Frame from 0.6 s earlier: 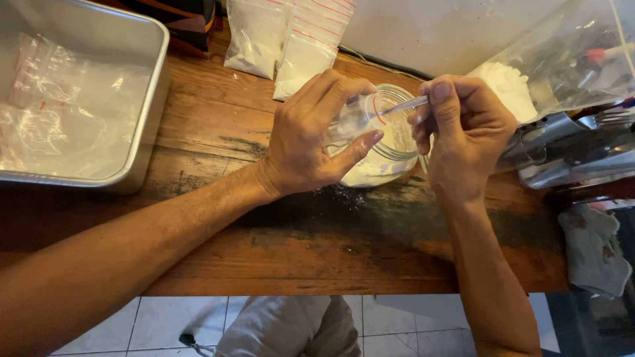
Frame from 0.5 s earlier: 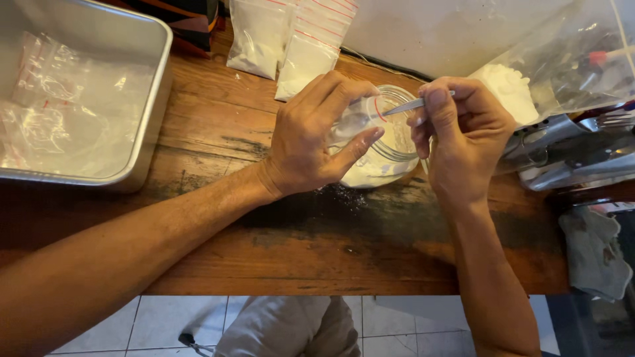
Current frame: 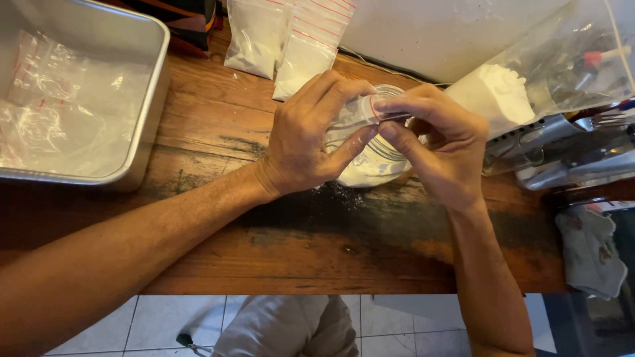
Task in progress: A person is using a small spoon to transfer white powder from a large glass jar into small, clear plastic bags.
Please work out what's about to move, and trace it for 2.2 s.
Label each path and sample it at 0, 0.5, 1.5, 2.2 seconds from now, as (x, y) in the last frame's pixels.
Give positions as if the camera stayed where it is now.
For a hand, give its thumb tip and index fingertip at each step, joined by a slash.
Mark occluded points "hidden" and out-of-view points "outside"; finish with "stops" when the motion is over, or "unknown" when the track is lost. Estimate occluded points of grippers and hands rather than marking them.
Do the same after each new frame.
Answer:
small metal spoon: (395, 115) (398, 113) (409, 99) (430, 100)
left hand: (378, 123)/(372, 93) (380, 126)/(371, 89) (384, 142)/(372, 84) (393, 139)/(386, 85)
right hand: (382, 127)/(384, 105) (387, 113)/(385, 110) (436, 88)/(423, 90) (461, 87)/(445, 89)

